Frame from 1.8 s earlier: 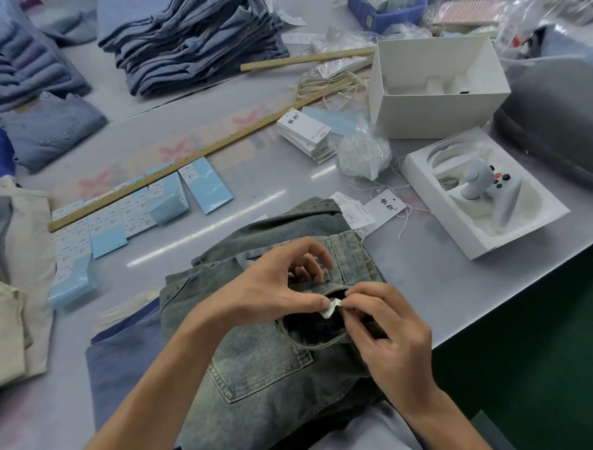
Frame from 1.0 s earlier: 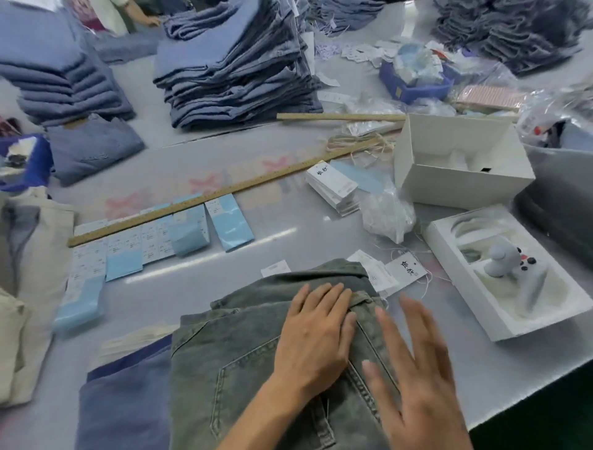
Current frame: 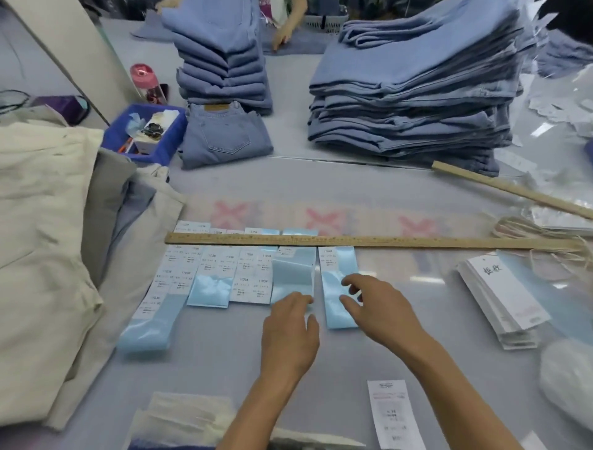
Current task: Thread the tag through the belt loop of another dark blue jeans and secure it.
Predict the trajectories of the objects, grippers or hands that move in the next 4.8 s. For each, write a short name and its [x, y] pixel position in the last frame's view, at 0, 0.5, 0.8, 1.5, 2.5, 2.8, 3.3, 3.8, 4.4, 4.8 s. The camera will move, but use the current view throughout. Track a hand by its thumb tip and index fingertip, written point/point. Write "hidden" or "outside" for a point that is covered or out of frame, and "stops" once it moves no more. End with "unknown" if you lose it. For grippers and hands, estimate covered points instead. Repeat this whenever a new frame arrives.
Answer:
long wooden ruler: [371, 241] [371, 241] [371, 241] [371, 241] [371, 241] [371, 241] [352, 242] [354, 234] [349, 231] [348, 232]
left hand: [310, 311]/[312, 293] [253, 323]/[257, 303] [214, 324]/[217, 305] [230, 335]/[238, 303] [218, 329]/[225, 308] [218, 328]/[226, 306] [253, 276]/[257, 262] [254, 248]/[253, 240] [257, 250]/[252, 237] [261, 248]/[255, 242]
right hand: [342, 289]/[339, 275] [294, 311]/[287, 304] [236, 299]/[235, 291] [243, 281]/[242, 286] [240, 297]/[240, 294] [239, 297]/[237, 297] [280, 241]/[272, 238] [283, 234]/[277, 226] [271, 237]/[276, 224] [271, 236]/[278, 224]

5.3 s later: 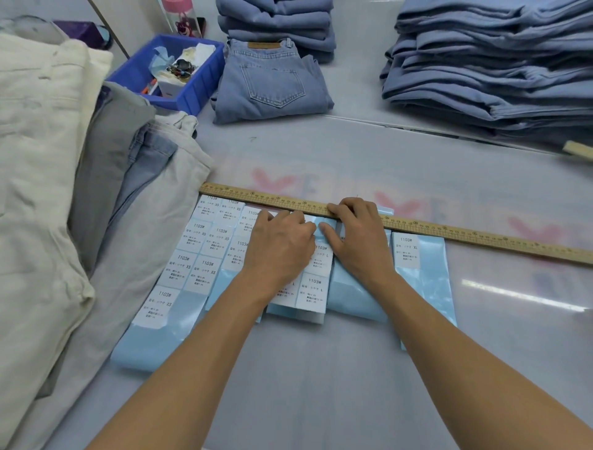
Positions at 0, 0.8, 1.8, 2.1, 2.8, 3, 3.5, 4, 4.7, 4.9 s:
long wooden ruler: [426, 228] [438, 221] stops
small white sticker: [309, 221] [309, 221] [309, 221] [306, 226] [261, 185] [260, 183] [317, 320] outside hidden hidden
left hand: [309, 226]/[304, 234] [303, 245]/[303, 239] [303, 241]/[298, 246] [304, 230]/[300, 237] [267, 179]/[269, 179] [236, 184]/[240, 185] [324, 316]/[328, 323] outside outside outside
right hand: [326, 223]/[334, 208] [370, 185]/[351, 180] [316, 275]/[311, 251] [316, 279]/[314, 257] [314, 282]/[310, 257] [325, 268]/[312, 258] [397, 221]/[390, 211] outside unknown

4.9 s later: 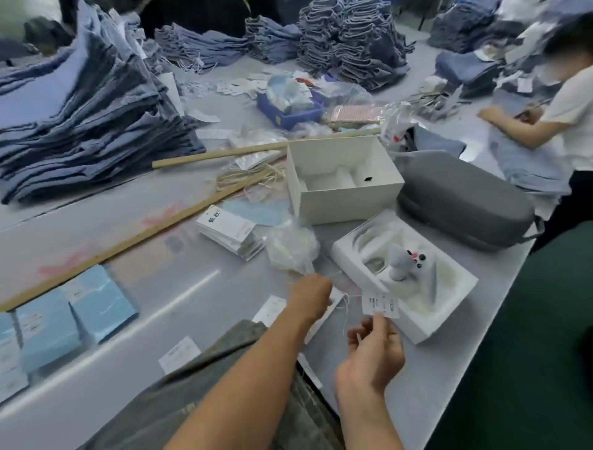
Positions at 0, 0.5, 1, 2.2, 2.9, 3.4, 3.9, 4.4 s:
small white sticker: [380, 305] [386, 316] [399, 334] [312, 337] [256, 355] [250, 345] [249, 350] [194, 407]
white hang tag with black characters: [324, 311] [333, 315] [348, 318] [321, 330] [252, 347] [249, 331] [242, 343] outside
thin white tag string: hidden hidden hidden hidden hidden hidden [348, 321] [236, 355]
left hand: [326, 303]/[319, 294] [328, 320]/[320, 302] [343, 283]/[335, 281] [324, 313]/[310, 278] [257, 326]/[251, 308] [247, 322]/[245, 308] [233, 316]/[248, 314] [155, 362]/[175, 371]
right hand: [376, 312]/[370, 317] [382, 326]/[379, 328] [398, 346]/[394, 346] [321, 330]/[322, 338] [268, 354]/[260, 347] [351, 335]/[354, 339] [355, 315]/[351, 309] [254, 360]/[242, 343]

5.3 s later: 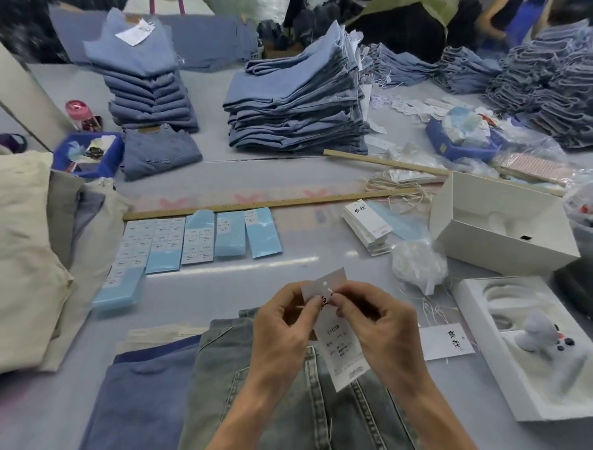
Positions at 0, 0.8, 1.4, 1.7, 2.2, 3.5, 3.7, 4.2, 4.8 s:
small white sticker: [339, 341] [347, 354] [364, 353] hidden hidden hidden hidden hidden hidden
white hang tag with black characters: [335, 329] [345, 346] [360, 344] [409, 308] [418, 368] hidden hidden hidden hidden
thin white tag string: [329, 295] [330, 303] [317, 283] [382, 264] [394, 349] [364, 325] [364, 324] [364, 330] [363, 331]
left hand: [320, 297]/[326, 290] [330, 306]/[332, 295] [304, 272]/[303, 276] [381, 262]/[379, 262] [377, 335]/[373, 337] [357, 320]/[367, 321] [359, 324]/[368, 323] [360, 327]/[357, 329] [359, 326]/[365, 331]
right hand: [333, 300]/[330, 288] [336, 304]/[335, 302] [358, 284]/[356, 265] [383, 280]/[381, 262] [395, 361]/[396, 356] [365, 333]/[363, 331] [364, 331]/[362, 329] [365, 336]/[362, 342] [366, 340]/[358, 336]

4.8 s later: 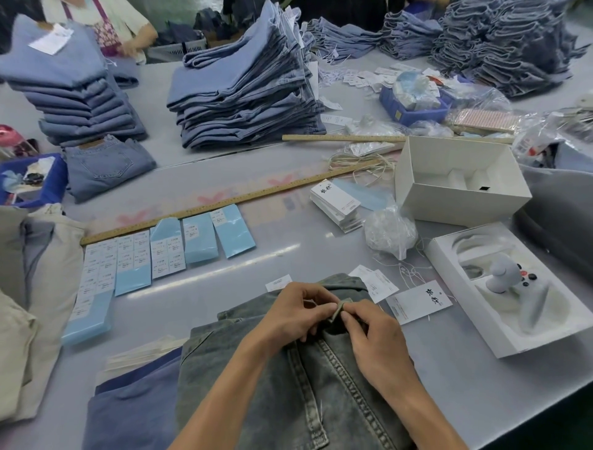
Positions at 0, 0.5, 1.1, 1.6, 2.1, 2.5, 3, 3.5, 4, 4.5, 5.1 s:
white hang tag with black characters: hidden [363, 322] [357, 320] [355, 321] [363, 331] [361, 331] [359, 329] [361, 330] [360, 330] [356, 334] [346, 317]
thin white tag string: [339, 307] [325, 292] [311, 288] [350, 296] [352, 303] [352, 306] [352, 309] [352, 308] [353, 309] [352, 316] hidden
left hand: [335, 304]/[341, 307] [305, 276]/[311, 280] [270, 263]/[275, 258] [343, 294]/[344, 288] [347, 306]/[349, 288] [354, 307]/[346, 284] [350, 308]/[343, 287] [351, 308]/[342, 290] [353, 309]/[342, 291] [353, 313]/[341, 289] [330, 318]/[328, 287]
right hand: [344, 316]/[335, 314] [342, 318]/[341, 311] [353, 329]/[348, 307] [354, 303]/[351, 302] [361, 307]/[358, 296] [357, 311]/[354, 300] [356, 312]/[354, 303] [354, 312]/[352, 305] [355, 312]/[353, 304] [354, 318]/[351, 313] [343, 330]/[340, 301]

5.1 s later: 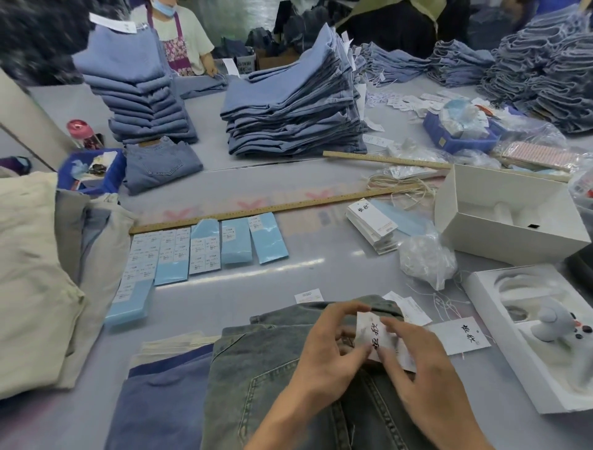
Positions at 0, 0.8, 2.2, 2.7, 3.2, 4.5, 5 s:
cream jeans: [32, 288] outside outside [105, 277] [319, 414] [339, 403] [331, 394]
left hand: [367, 340]/[369, 307] [14, 372]/outside outside unknown
right hand: [379, 354]/[379, 324] [159, 319]/[146, 316] [138, 286]/[120, 309] unknown

